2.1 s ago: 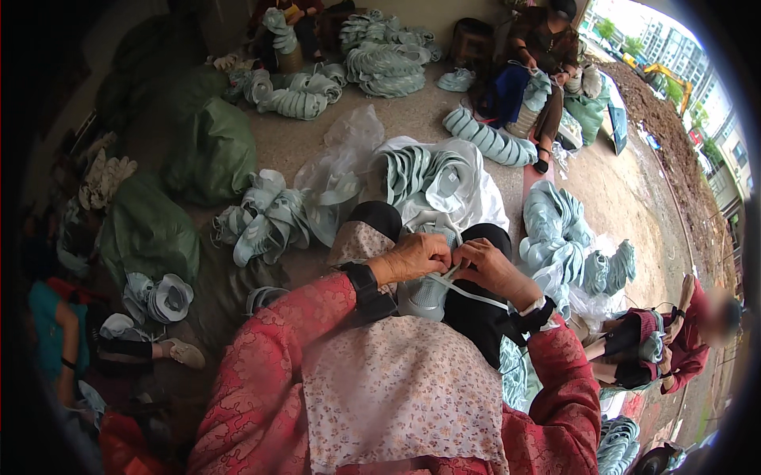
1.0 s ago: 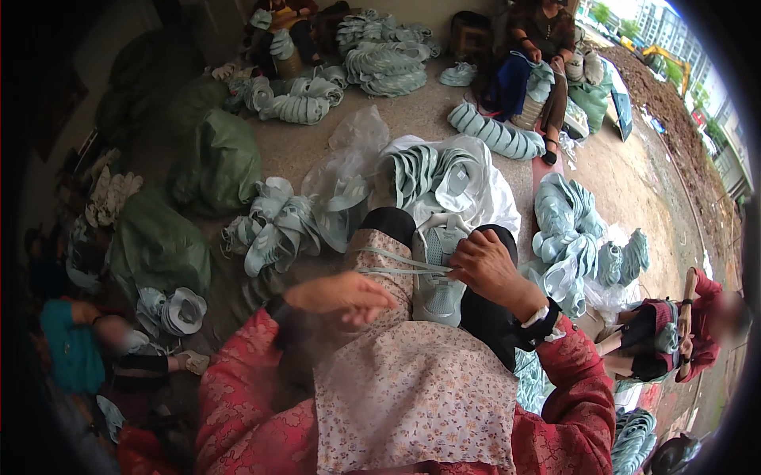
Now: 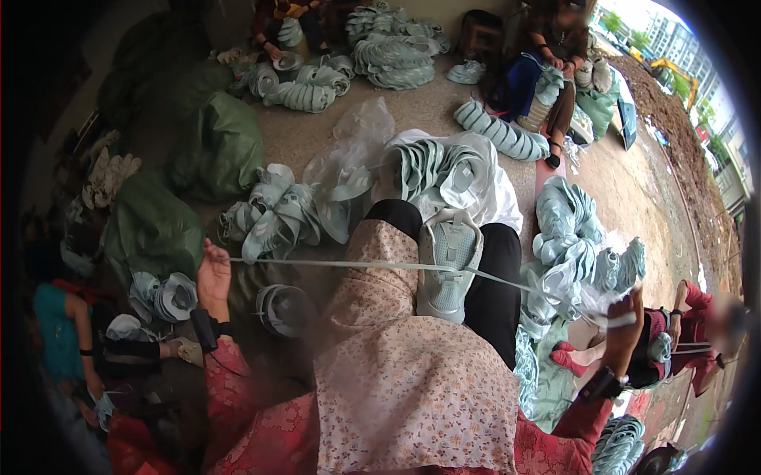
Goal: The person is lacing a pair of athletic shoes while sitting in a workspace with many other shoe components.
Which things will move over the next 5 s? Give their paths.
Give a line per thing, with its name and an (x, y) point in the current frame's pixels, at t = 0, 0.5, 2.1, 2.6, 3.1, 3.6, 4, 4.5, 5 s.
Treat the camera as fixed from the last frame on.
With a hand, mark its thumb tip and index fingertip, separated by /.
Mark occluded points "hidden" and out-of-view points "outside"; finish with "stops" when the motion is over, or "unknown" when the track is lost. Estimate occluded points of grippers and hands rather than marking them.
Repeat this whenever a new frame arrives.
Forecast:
pale blue mesh sneaker upper: (447, 266) (447, 266) (447, 265) (444, 282) (455, 265) (465, 266) stops
pale blue flat shoelace: (445, 270) (444, 269) (430, 279) (435, 283) (466, 272) (451, 273) (485, 276) (454, 267) (452, 267)
left hand: (202, 247)/(207, 241) (254, 221)/(262, 226) (421, 274)/(432, 258) (431, 280)/(427, 263) (446, 285)/(437, 276) (437, 284)/(438, 276) (479, 309)/(491, 299) (316, 200)/(327, 207) (426, 246)/(427, 240)
right hand: (638, 297)/(631, 291) (513, 277)/(509, 277) (450, 285)/(449, 279) (443, 273)/(439, 269) (543, 206)/(535, 208) (665, 266)/(664, 275) (638, 286)/(634, 279) (636, 302)/(633, 296) (497, 254)/(495, 253)

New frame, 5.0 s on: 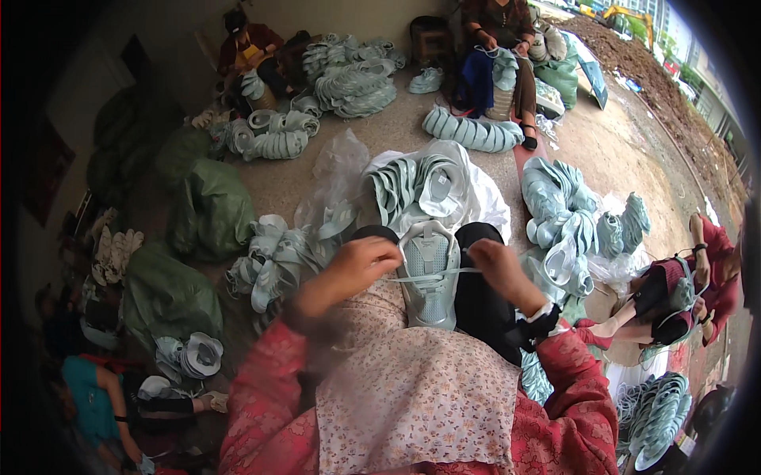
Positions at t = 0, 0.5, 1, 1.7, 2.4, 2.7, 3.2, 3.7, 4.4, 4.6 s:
pale blue flat shoelace: (430, 275) (432, 278) (433, 280) (427, 310) (426, 280) (432, 281) (438, 283) (445, 282) (433, 274) (423, 272)
left hand: (396, 263)/(397, 257) (426, 257)/(436, 254) (442, 267)/(439, 266) (447, 275)/(438, 271) (253, 286)/(253, 295) (396, 266)/(397, 262) (445, 270)/(446, 265) (445, 275)/(448, 268) (345, 199)/(340, 202) (192, 190)/(191, 193)
right hand: (475, 253)/(473, 251) (465, 274)/(463, 279) (463, 270)/(458, 277) (460, 367)/(440, 359) (562, 266)/(557, 269) (483, 270)/(480, 266) (464, 275)/(460, 273) (463, 279)/(456, 260) (461, 274)/(463, 262) (455, 272)/(456, 259)

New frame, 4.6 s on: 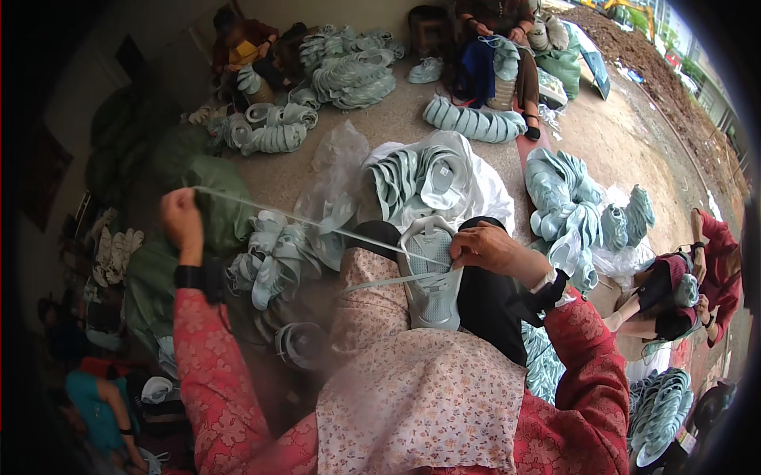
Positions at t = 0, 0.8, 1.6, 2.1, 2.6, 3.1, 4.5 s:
pale blue flat shoelace: (426, 268) (414, 269) (427, 277) (414, 279) (420, 280) (421, 282) (414, 287)
left hand: (187, 189)/(187, 192) (335, 264)/(345, 264) (216, 290)/(221, 285) (406, 273)/(403, 274) (409, 277)/(401, 282) (413, 274)/(405, 282) (411, 285)/(402, 275)
right hand: (459, 270)/(460, 257) (445, 270)/(443, 263) (584, 287)/(590, 288) (431, 284)/(425, 281) (427, 291)/(425, 279) (422, 294)/(421, 281) (423, 284)/(419, 280)

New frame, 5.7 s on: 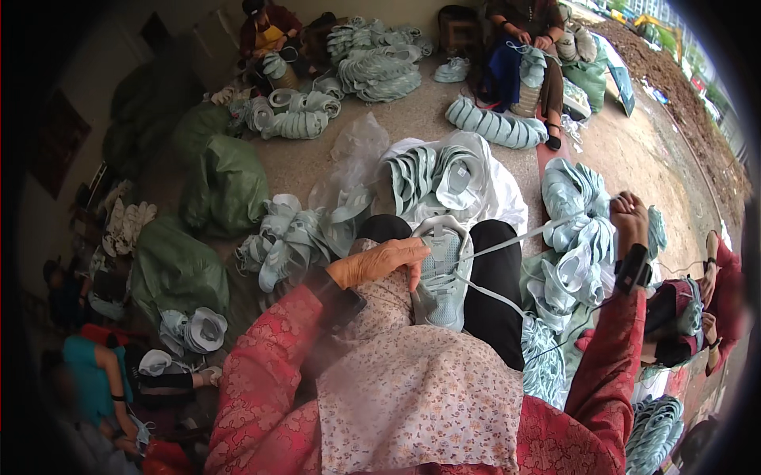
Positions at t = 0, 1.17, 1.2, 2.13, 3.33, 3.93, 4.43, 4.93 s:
pale blue flat shoelace: (449, 272) (453, 267) (449, 268) (448, 269) (430, 278) (433, 280) (430, 280) (417, 282)
left hand: (426, 250)/(420, 267) (424, 278)/(432, 269) (424, 279)/(433, 267) (400, 267)/(408, 280) (399, 244)/(404, 250) (432, 272)/(439, 231) (433, 268)/(444, 239) (440, 246)/(443, 236)
right hand: (628, 188)/(633, 202) (609, 199)/(605, 192) (614, 201)/(610, 194) (610, 207)/(604, 186) (600, 255)/(595, 241) (456, 274)/(458, 270) (456, 273)/(452, 266) (444, 274)/(433, 261)

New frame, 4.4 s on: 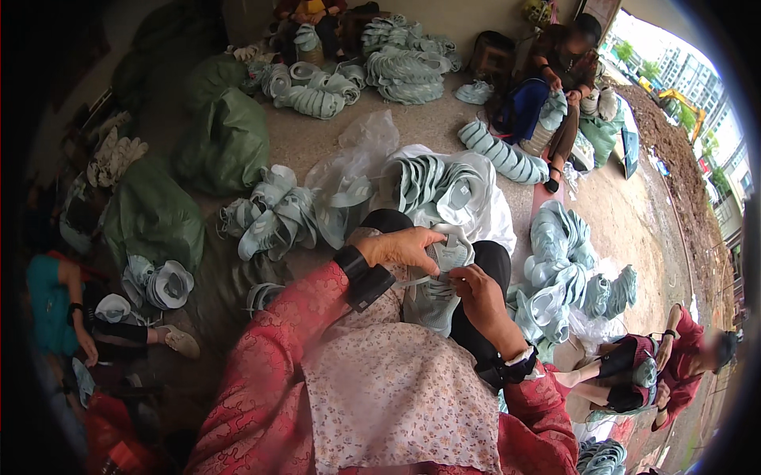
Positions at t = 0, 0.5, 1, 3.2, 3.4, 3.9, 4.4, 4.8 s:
pale blue flat shoelace: (438, 284) (427, 282) (452, 277) (444, 283) stops
left hand: (436, 274)/(449, 249) (448, 254)/(449, 246) (413, 246)/(415, 244) (433, 276)/(429, 274) (433, 273)/(430, 268) (435, 269)/(433, 264) (431, 262)/(428, 263) (440, 270)/(437, 268)
right hand: (456, 283)/(455, 276) (447, 281)/(440, 267) (522, 206)/(500, 201) (456, 249)/(452, 249) stops

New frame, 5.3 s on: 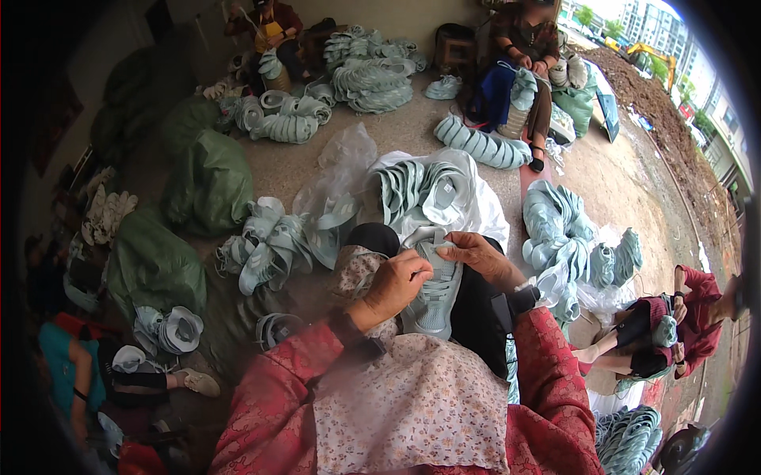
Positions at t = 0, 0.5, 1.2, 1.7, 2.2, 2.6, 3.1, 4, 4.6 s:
left hand: (430, 276)/(428, 272) (429, 279)/(424, 275) (426, 279)/(435, 253) (420, 245)/(420, 229) (385, 248)/(370, 259) (372, 244)/(355, 254) (419, 244)/(420, 226) (424, 282)/(424, 275) (419, 274)/(417, 269)
right hand: (442, 251)/(438, 253) (442, 252)/(438, 252) (447, 289)/(448, 280) (581, 253)/(576, 255) (595, 290)/(593, 281) (605, 296)/(604, 291) (479, 252)/(479, 242) (465, 286)/(462, 267) (453, 269)/(455, 271)

